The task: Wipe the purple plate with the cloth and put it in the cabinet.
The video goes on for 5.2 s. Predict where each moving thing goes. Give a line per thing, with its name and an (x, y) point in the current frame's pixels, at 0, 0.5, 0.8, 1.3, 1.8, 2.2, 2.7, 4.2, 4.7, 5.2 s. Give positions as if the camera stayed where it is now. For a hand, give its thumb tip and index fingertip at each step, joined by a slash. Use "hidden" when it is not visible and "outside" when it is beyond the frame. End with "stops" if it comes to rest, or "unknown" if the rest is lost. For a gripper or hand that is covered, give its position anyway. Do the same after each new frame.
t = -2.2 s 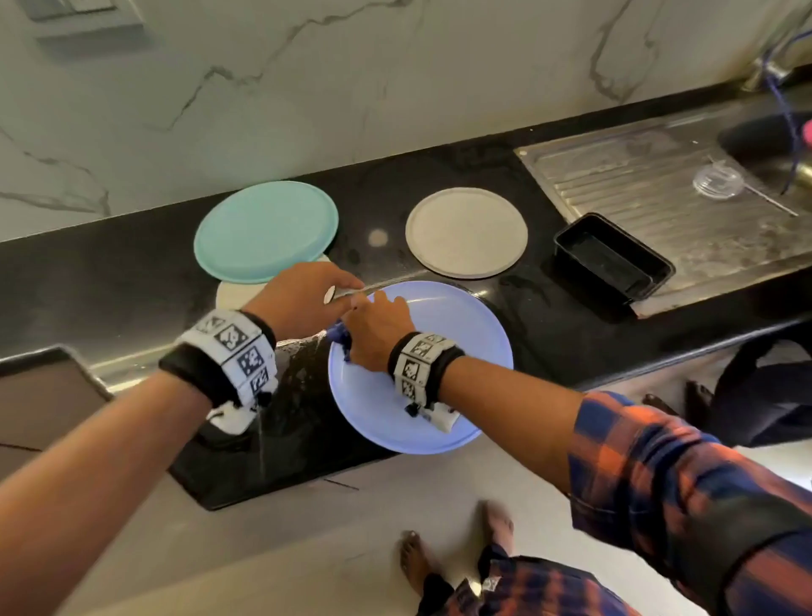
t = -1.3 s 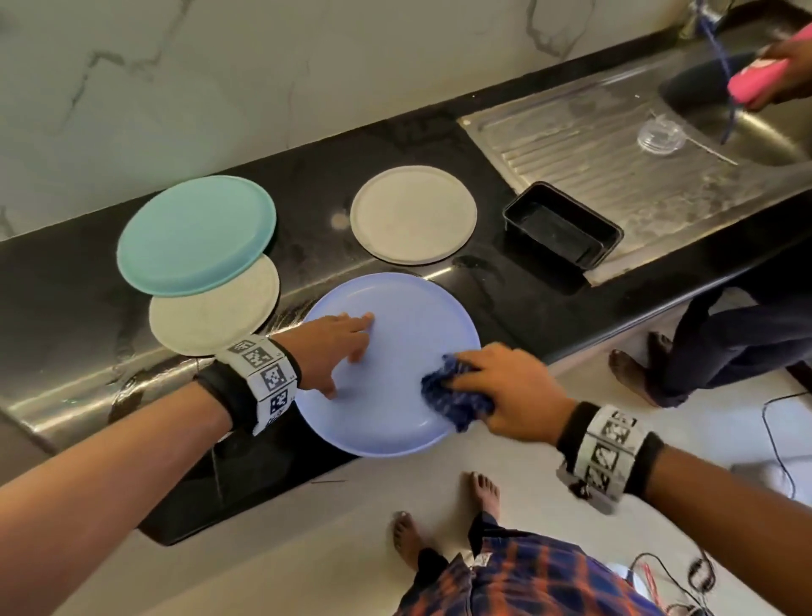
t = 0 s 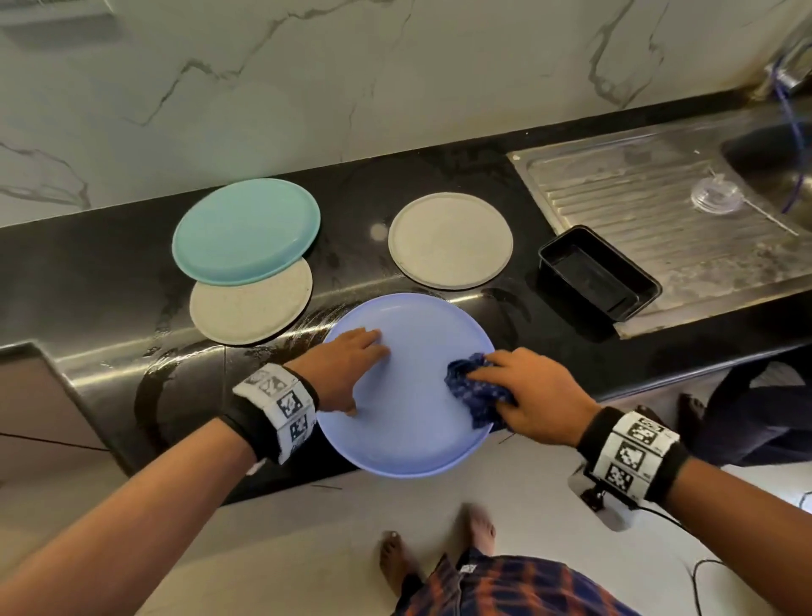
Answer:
purple plate: (406, 385) (406, 381) (409, 333) (383, 381) (386, 398) (385, 396) (384, 396) (375, 397) stops
blue checked cloth: (475, 389) (507, 347) (553, 281) (492, 321) (433, 356) (355, 365) (389, 332) (310, 362) (401, 343) (308, 363)
left hand: (360, 410)/(390, 341) (391, 495)/(426, 425) (395, 377)/(430, 329) (298, 351)/(304, 340) (299, 419)/(269, 383) (295, 429)/(286, 391) (294, 430)/(293, 388) (365, 459)/(339, 398) (365, 458)/(338, 401) (367, 459)/(338, 416)
right hand: (501, 404)/(468, 378) (511, 361)/(498, 330) (547, 293)/(553, 254) (493, 333)/(488, 300) (442, 366)/(424, 339) (361, 387)/(359, 352) (401, 346)/(389, 324) (329, 360)/(325, 357) (409, 345)/(412, 330) (332, 369)/(312, 363)

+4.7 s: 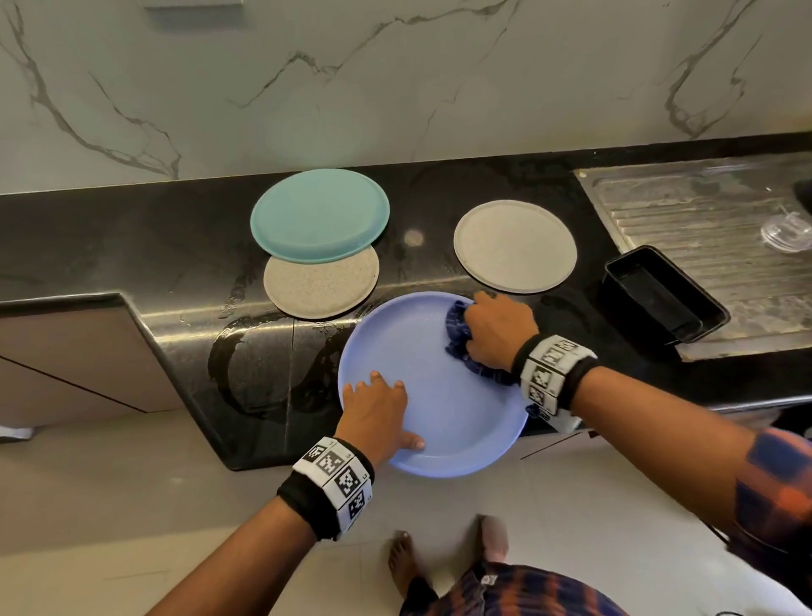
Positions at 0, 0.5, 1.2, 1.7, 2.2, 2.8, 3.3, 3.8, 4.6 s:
purple plate: (435, 384) (434, 383) (433, 380) (425, 367) (426, 368) (425, 350) (434, 358) stops
blue checked cloth: (463, 337) (372, 344) (482, 368) (366, 333) (421, 309) (461, 340) (465, 324) (409, 430) (402, 410)
left hand: (420, 441)/(396, 384) (423, 442)/(395, 398) (427, 439)/(397, 390) (444, 422)/(409, 415) (391, 402)/(389, 344) (418, 400)/(397, 363) (381, 389)/(393, 335) (382, 389)/(394, 336) (360, 367)/(362, 320)
right hand: (472, 339)/(475, 325) (395, 352)/(375, 345) (493, 374)/(499, 375) (386, 337)/(362, 328) (423, 322)/(433, 307) (472, 352)/(473, 338) (484, 331)/(484, 325) (409, 416)/(422, 407) (429, 410)/(394, 401)

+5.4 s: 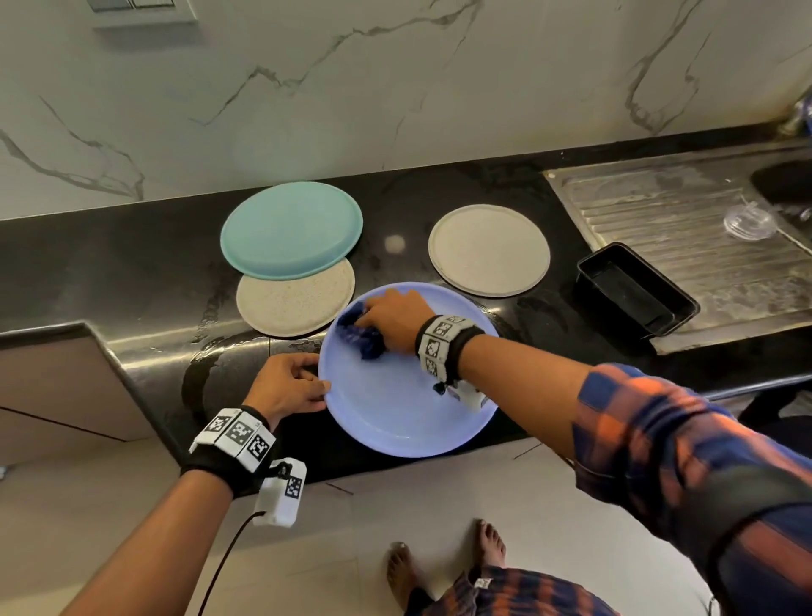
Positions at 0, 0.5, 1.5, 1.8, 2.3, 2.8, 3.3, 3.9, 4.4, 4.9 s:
blue checked cloth: (359, 330) (426, 387) (373, 339) (441, 346) (363, 308) (333, 388) (454, 408) (383, 295) (397, 293) (459, 389)
right hand: (370, 333)/(355, 320) (441, 395)/(446, 382) (395, 352)/(398, 345) (453, 348)/(463, 343) (381, 318)/(388, 306) (371, 388)/(342, 367) (483, 390)/(455, 405) (404, 296)/(385, 289) (421, 305)/(393, 286) (459, 400)/(471, 391)

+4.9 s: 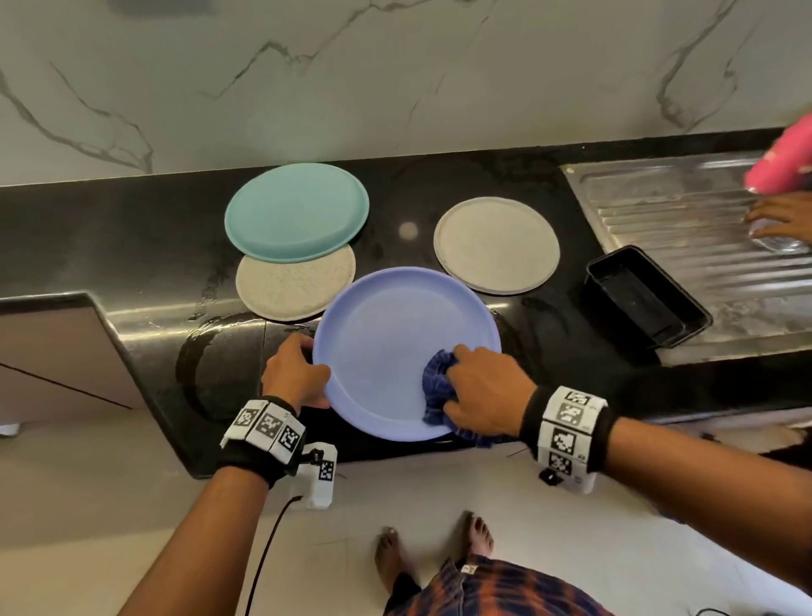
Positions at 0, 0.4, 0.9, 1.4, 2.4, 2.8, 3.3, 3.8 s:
purple plate: (407, 353) (409, 359) (410, 354) (413, 357) (410, 352) (420, 346) (414, 282) outside
blue checked cloth: (440, 391) (342, 382) (381, 292) (452, 398) (668, 274) (667, 295) (809, 303) (809, 303)
left hand: (326, 372)/(323, 349) (319, 374)/(324, 353) (322, 369)/(320, 347) (323, 369)/(320, 348) (336, 364)/(322, 346) (342, 346)/(332, 321) (301, 275)/(295, 241) outside
right hand: (448, 398)/(462, 390) (362, 394)/(345, 381) (400, 298)/(398, 282) (456, 388)/(471, 385) (642, 278)/(642, 258) (622, 285)/(620, 258) (567, 325)/(530, 278) outside

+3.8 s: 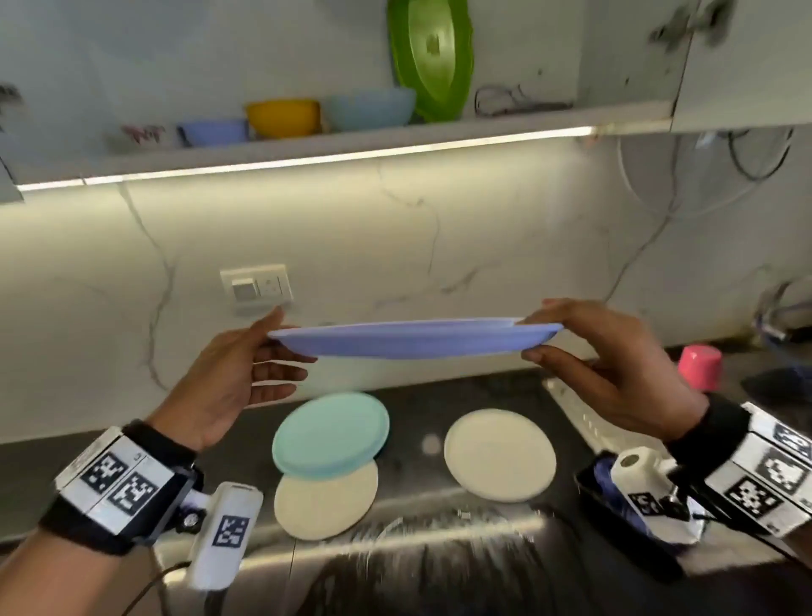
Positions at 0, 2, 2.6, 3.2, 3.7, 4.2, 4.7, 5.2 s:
purple plate: (415, 338) (539, 65) (530, 62) (522, 54) (528, 52) (520, 52) (516, 67) (515, 69)
left hand: (277, 321)/(301, 333) (456, 124)/(449, 107) (446, 106)/(422, 80) (425, 129)/(423, 81) (427, 129)/(426, 84) (429, 129)/(429, 85) (422, 117)/(407, 95) (414, 118)/(386, 94)
right hand: (534, 344)/(522, 334) outside/(618, 3) (579, 4)/(586, 3) outside outside outside outside outside

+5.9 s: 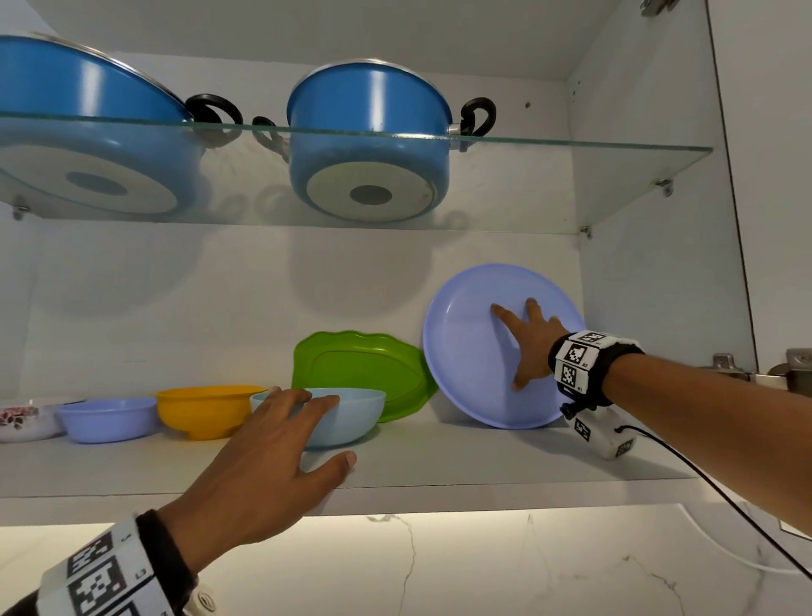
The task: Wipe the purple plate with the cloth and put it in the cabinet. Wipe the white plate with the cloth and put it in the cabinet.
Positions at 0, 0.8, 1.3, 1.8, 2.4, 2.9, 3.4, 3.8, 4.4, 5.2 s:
left hand: (347, 464)/(339, 396) (347, 458)/(344, 401) (302, 545)/(312, 495) outside unknown
right hand: (514, 391)/(495, 305) (499, 332)/(509, 320) (428, 366)/(439, 355) outside outside unknown

